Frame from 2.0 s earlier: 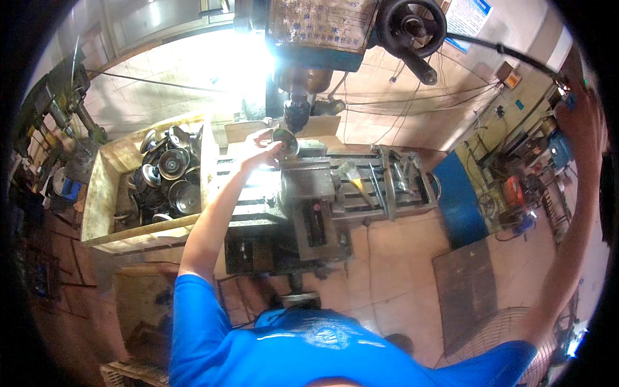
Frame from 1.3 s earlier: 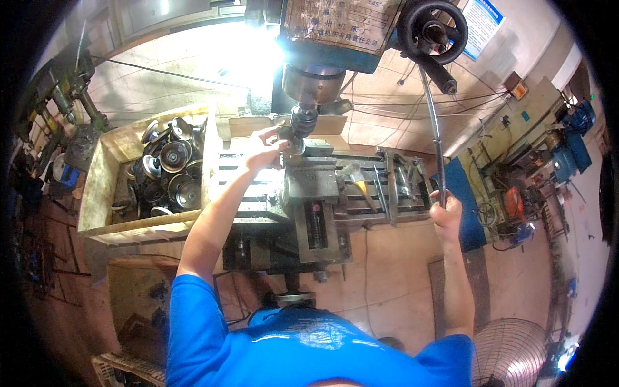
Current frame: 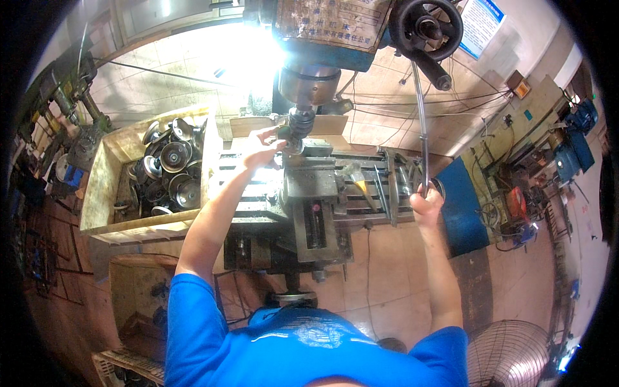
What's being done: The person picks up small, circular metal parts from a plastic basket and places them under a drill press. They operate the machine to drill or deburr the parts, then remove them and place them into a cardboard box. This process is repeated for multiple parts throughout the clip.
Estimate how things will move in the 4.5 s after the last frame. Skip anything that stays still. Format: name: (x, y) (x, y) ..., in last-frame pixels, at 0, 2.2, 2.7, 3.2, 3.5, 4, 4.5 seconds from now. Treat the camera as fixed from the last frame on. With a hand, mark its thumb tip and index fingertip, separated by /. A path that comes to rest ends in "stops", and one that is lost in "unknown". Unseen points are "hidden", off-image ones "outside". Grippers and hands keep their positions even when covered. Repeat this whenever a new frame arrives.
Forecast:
long metal feed lever: (424, 134) hidden hidden (527, 53) stops
yellow-handled brush: (360, 182) (360, 182) (360, 182) (360, 182) (360, 182) (361, 170) (316, 147)
round metal disc part: (290, 143) (280, 153) (178, 303) (165, 298) (161, 299) hidden hidden
left hand: (286, 143)/(279, 128) (266, 159)/(258, 147) (166, 304)/(166, 293) (159, 297)/(157, 299) (160, 304)/(156, 305) (153, 309)/(153, 306) (131, 271)/(133, 273)

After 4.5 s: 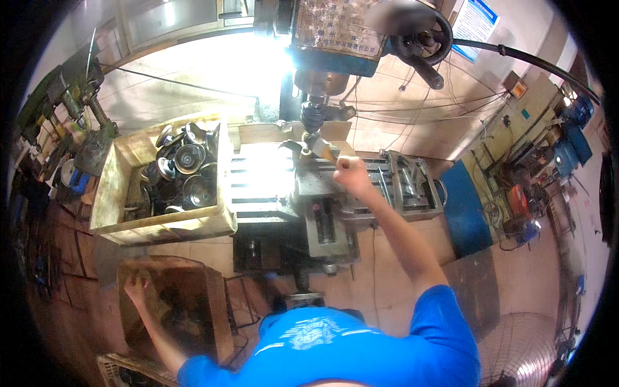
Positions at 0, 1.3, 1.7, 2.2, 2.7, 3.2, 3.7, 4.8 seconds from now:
long metal feed lever: (522, 55) (522, 55) (522, 55) (522, 55) (522, 55) (522, 55) (512, 58) (431, 133)
yellow-handled brush: (326, 152) (367, 187) stops
round metal disc part: (189, 158) (189, 158) (193, 158) (248, 162) (286, 145) (296, 145) stops
left hand: (137, 274)/(139, 276) (168, 166)/(167, 158) (183, 160)/(187, 154) (238, 157)/(240, 148) (273, 139)/(275, 137) (289, 133)/(289, 130) (296, 145)/(291, 131) (292, 145)/(286, 135)
right hand: (337, 172)/(341, 174) (373, 211)/(373, 202) (392, 229)/(393, 223) (409, 218)/(405, 207) (419, 241)/(417, 231) (449, 224)/(446, 210) (567, 100)/(567, 72) (433, 203)/(434, 195)

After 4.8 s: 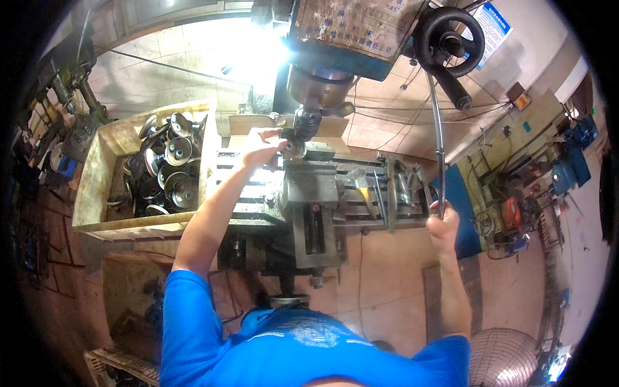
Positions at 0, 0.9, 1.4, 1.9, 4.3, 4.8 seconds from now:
long metal feed lever: (439, 145) (433, 141) (427, 140) (421, 136) hidden hidden
left hand: (287, 142)/(282, 131) (287, 141)/(284, 132) (287, 141)/(286, 133) (288, 142)/(282, 132) (140, 285)/(137, 284) (161, 154)/(156, 163)
right hand: (432, 218)/(434, 210) (421, 210)/(426, 206) (414, 203)/(418, 202) (405, 193)/(409, 193) unknown

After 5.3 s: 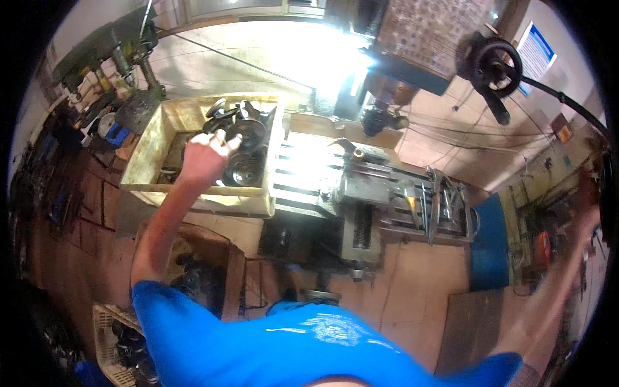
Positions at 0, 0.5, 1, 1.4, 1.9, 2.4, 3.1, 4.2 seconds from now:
long metal feed lever: (574, 105) (573, 104) (573, 104) (573, 104) (573, 104) (571, 109) (489, 164) (475, 161)
round metal disc part: (246, 136) (358, 201) (355, 180) (345, 148) (348, 138) (352, 144) stops
left hand: (229, 150)/(238, 140) (332, 203)/(347, 183) (340, 181)/(343, 168) (340, 140)/(335, 130) (346, 140)/(341, 130) (351, 144)/(346, 128) stops
right hand: (555, 170)/(564, 144) (384, 216)/(365, 212) (378, 202)/(367, 183) (504, 222)/(499, 187) (556, 244)/(560, 203) unknown

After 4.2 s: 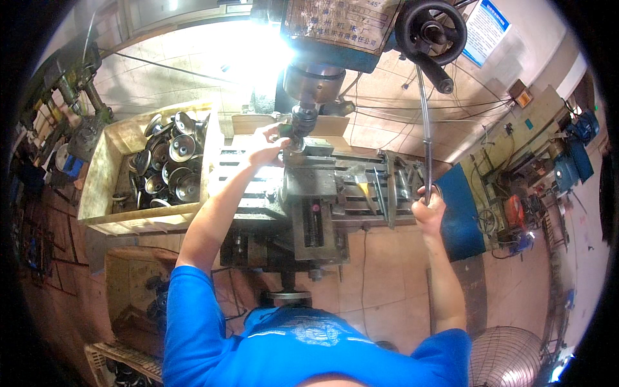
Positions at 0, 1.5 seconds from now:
right hand: (417, 203)/(421, 195) (406, 193)/(411, 188)

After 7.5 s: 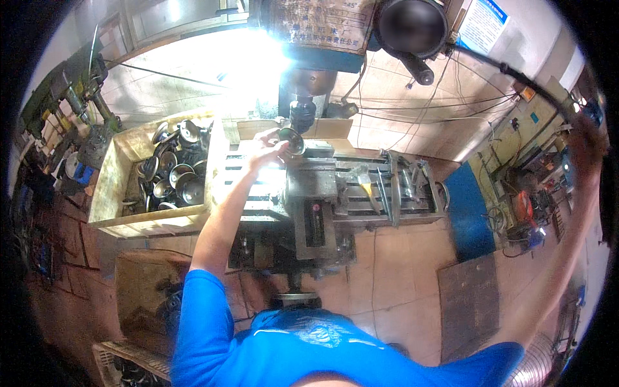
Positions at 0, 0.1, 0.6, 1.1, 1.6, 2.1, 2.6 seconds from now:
long metal feed lever: hidden (510, 101) (438, 135) (430, 134) (428, 134) stops

